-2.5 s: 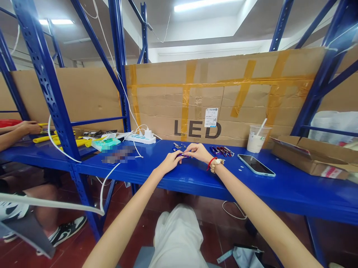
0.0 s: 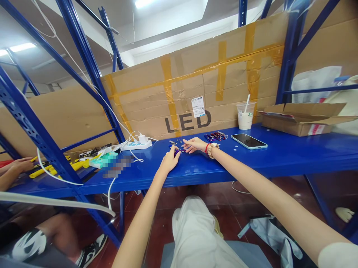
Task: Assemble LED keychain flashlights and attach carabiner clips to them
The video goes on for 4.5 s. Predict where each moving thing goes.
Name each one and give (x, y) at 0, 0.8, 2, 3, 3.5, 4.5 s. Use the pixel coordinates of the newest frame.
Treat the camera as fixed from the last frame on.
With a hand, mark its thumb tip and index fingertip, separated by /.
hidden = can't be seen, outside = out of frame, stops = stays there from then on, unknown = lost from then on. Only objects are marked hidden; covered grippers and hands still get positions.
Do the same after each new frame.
purple keychain flashlight: (177, 151) (172, 149) (179, 149) (177, 150) (186, 141) (190, 148)
left hand: (180, 152)/(180, 150) (174, 148)/(174, 148) (180, 150)/(182, 149) (179, 150)/(182, 150) (188, 143)/(191, 144) (193, 150)/(195, 151)
right hand: (181, 140)/(183, 147) (182, 155)/(183, 159) (180, 148)/(179, 147) (179, 149)/(181, 152) (186, 140)/(188, 140) (193, 147)/(196, 148)

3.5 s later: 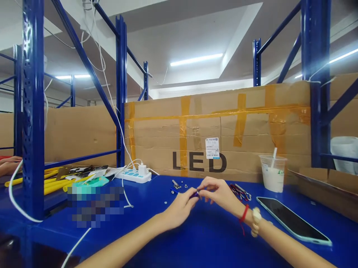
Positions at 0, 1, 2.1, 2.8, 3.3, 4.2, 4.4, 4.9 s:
purple keychain flashlight: (195, 194) (198, 206) (202, 210) (200, 203) (186, 190) (193, 198) (190, 196) (190, 196)
purple carabiner clip: (190, 204) (190, 204) (190, 204) (190, 204) (190, 204) (190, 204) (198, 208) (202, 210)
left hand: (197, 198)/(201, 201) (202, 210)/(205, 211) (202, 211)/(205, 212) (201, 204)/(201, 209) (191, 199)/(188, 192) (196, 204)/(194, 202) (197, 199)/(194, 202) (203, 200)/(194, 200)
right hand: (195, 194)/(198, 193) (204, 206)/(207, 209) (205, 210)/(213, 225) (202, 199)/(208, 216) (206, 192)/(210, 209) (202, 200)/(204, 213) (201, 209)/(197, 203) (201, 209)/(198, 207)

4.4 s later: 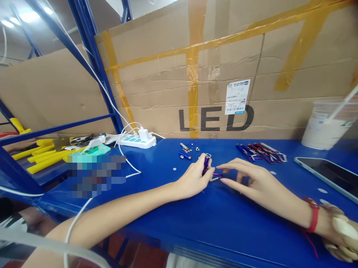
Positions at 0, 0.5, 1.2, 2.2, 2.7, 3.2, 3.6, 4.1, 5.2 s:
purple keychain flashlight: (206, 164) (208, 164) (208, 166) (225, 172) (223, 176) (212, 159) (217, 167) (215, 171) (223, 174)
purple carabiner clip: (216, 176) (226, 179) (226, 182) (234, 163) (229, 164) (225, 161) (226, 165) (232, 174) (241, 177)
left hand: (217, 167)/(211, 170) (229, 170)/(213, 168) (224, 169)/(209, 171) (227, 172)/(224, 185) (230, 167)/(218, 182) (220, 160)/(217, 165) (223, 166)/(223, 174) (222, 172)/(217, 166) (213, 170)/(215, 166)
right hand: (223, 180)/(217, 172) (225, 181)/(219, 178) (227, 188)/(224, 188) (238, 168)/(227, 165) (235, 171)/(224, 168) (232, 167)/(219, 157) (228, 171)/(217, 154) (231, 172)/(215, 166) (229, 183)/(221, 170)

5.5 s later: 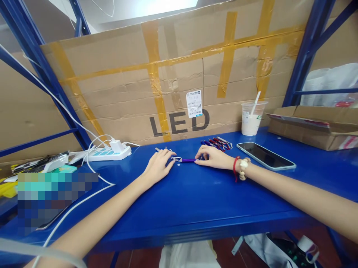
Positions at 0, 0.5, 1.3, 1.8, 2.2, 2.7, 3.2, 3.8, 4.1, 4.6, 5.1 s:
purple keychain flashlight: (189, 160) (196, 152) (200, 149) (204, 151) (200, 148) stops
purple carabiner clip: (200, 159) (208, 153) (205, 154) (207, 156) hidden hidden hidden hidden hidden hidden hidden
blue keychain flashlight body: (159, 158) (159, 158) (161, 161) (163, 151) (156, 145) (159, 146) (181, 164) (186, 161) (184, 163) stops
left hand: (175, 159)/(176, 157) (163, 160)/(161, 158) (164, 161)/(168, 160) (163, 152)/(165, 150) (159, 147)/(159, 145) (162, 147)/(162, 149) (182, 165)/(182, 164) (159, 157)/(157, 155) (162, 159)/(163, 155) (166, 163)/(166, 163) (161, 151)/(166, 152)
right hand: (196, 162)/(195, 161) (201, 155)/(207, 156) (199, 153)/(205, 156) (202, 147)/(205, 151) (194, 156)/(195, 159) (191, 166)/(191, 170) (189, 171)/(185, 162) (192, 167)/(191, 166) (191, 169)/(191, 169) stops

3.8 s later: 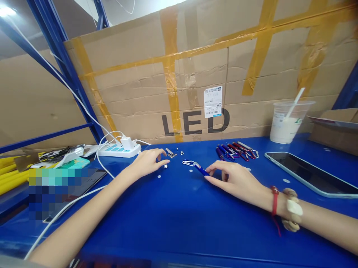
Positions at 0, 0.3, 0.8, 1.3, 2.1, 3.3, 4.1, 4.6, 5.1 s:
blue keychain flashlight body: (201, 170) (201, 172) (200, 173) (200, 174) (197, 177) (198, 172) stops
small silver button battery: (166, 166) hidden hidden hidden hidden (192, 166) stops
left hand: (170, 159)/(166, 156) (172, 161)/(173, 157) (176, 166)/(177, 166) (172, 153)/(177, 155) (183, 172)/(184, 170) (192, 168)/(192, 164) (191, 167)/(191, 165) (190, 166)/(193, 164) (190, 166)/(195, 165)
right hand: (207, 177)/(206, 174) (207, 179)/(206, 178) (206, 180)/(206, 178) (206, 181)/(206, 179) (206, 184)/(204, 182) (204, 180)/(202, 178) stops

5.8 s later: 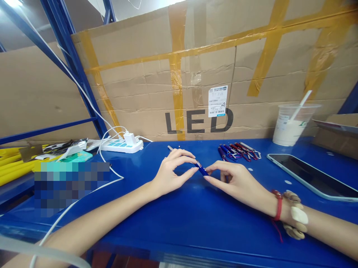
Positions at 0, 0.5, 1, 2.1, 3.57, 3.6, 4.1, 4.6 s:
left hand: (197, 167)/(200, 165) (197, 169)/(195, 169) (175, 147)/(176, 145) (178, 163)/(179, 162) (194, 161)/(195, 160) (194, 161)/(195, 160) (193, 161)/(195, 161) (171, 155)/(172, 150)

